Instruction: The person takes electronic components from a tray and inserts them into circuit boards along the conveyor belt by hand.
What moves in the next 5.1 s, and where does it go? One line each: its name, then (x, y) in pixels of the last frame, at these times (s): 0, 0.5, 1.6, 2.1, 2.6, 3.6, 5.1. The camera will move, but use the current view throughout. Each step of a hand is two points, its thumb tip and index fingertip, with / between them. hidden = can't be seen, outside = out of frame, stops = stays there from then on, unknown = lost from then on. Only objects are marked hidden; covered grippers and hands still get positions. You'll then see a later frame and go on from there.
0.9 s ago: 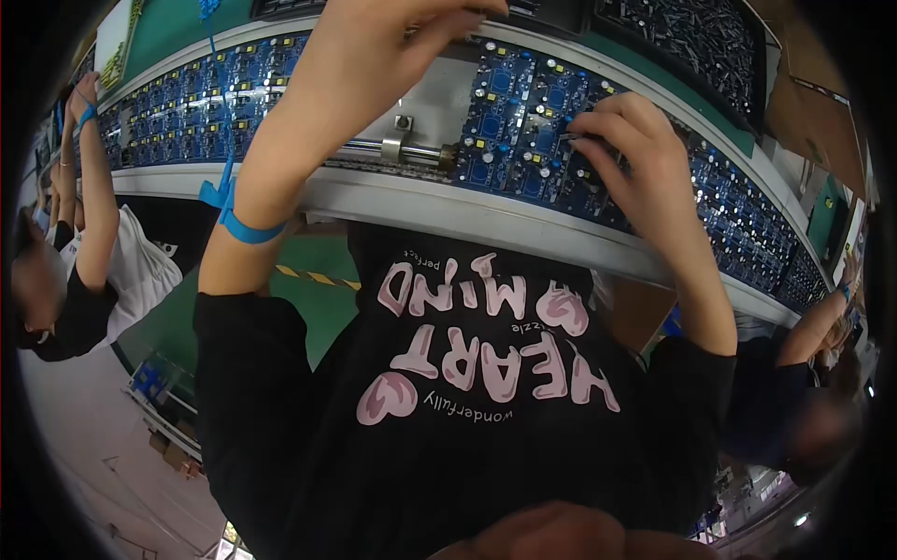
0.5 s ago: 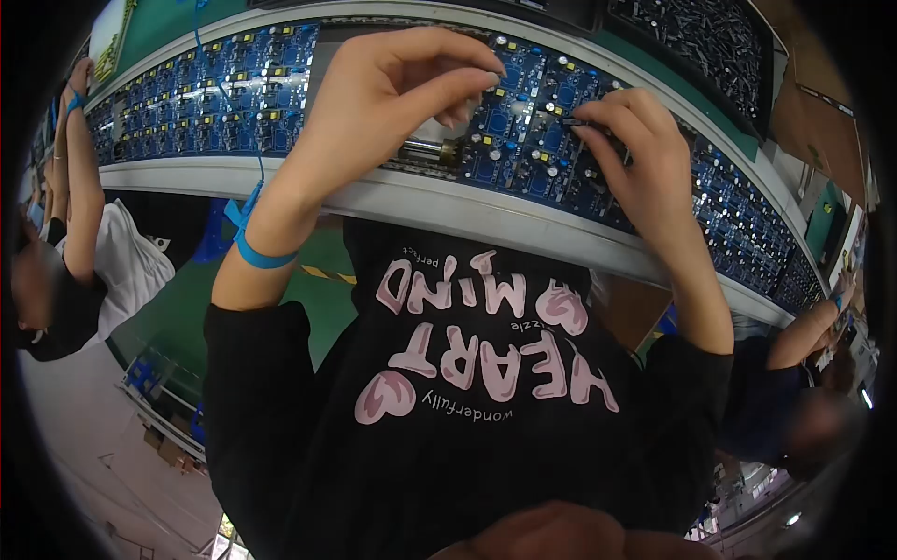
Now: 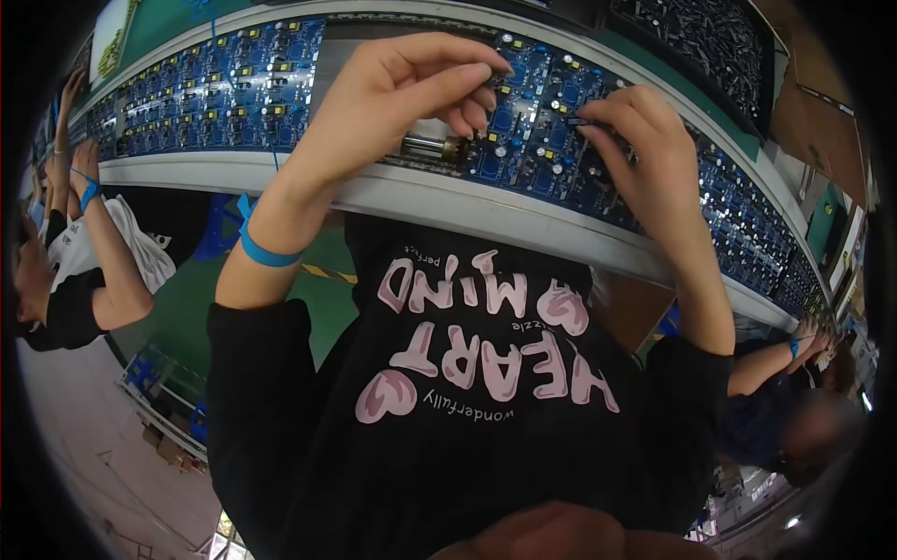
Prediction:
small black cylindrical capacitor: hidden hidden hidden hidden hidden (562, 24) (546, 58)
small black cylindrical capacitor: hidden hidden hidden hidden hidden (661, 89) (606, 84)
left hand: (475, 77)/(505, 67) (477, 95)/(500, 79) (490, 102)/(520, 92) (514, 111)/(525, 92) outside (535, 37)/(561, 34) (558, 66)/(579, 48)
right hand: (589, 129)/(592, 116) (590, 127)/(591, 110) (590, 136)/(584, 115) (587, 135)/(587, 119) (613, 26)/(604, 0) (674, 94)/(648, 74) (612, 92)/(614, 76)

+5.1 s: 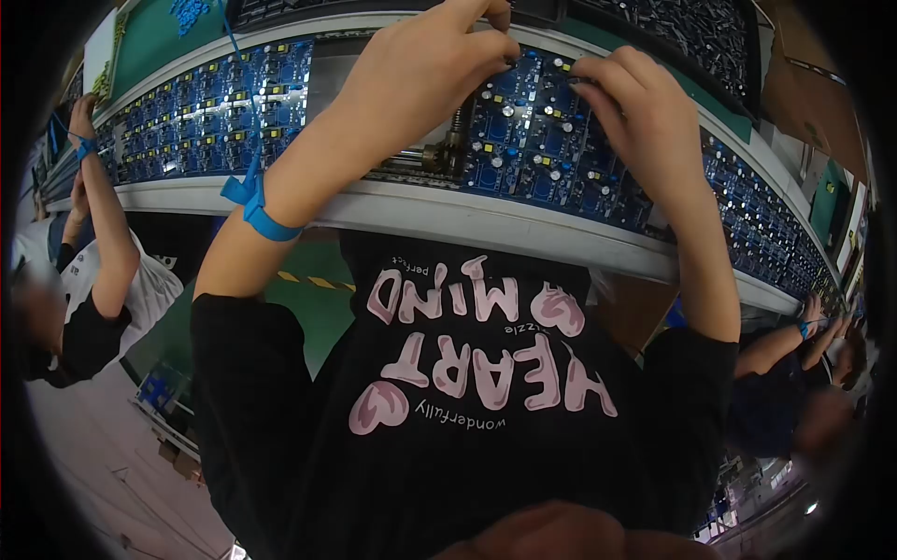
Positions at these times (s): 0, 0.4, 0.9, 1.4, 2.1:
small black cylindrical capacitor: (575, 80) (573, 83) (568, 78) (600, 78) (604, 80)
left hand: (522, 68)/(541, 47) (502, 62)/(524, 44) (496, 60)/(522, 47) (474, 60)/(504, 53) (488, 63)/(518, 56)
right hand: (581, 88)/(582, 71) (583, 89)/(580, 69) (580, 87)/(581, 69) (610, 93)/(615, 74) (613, 93)/(619, 76)

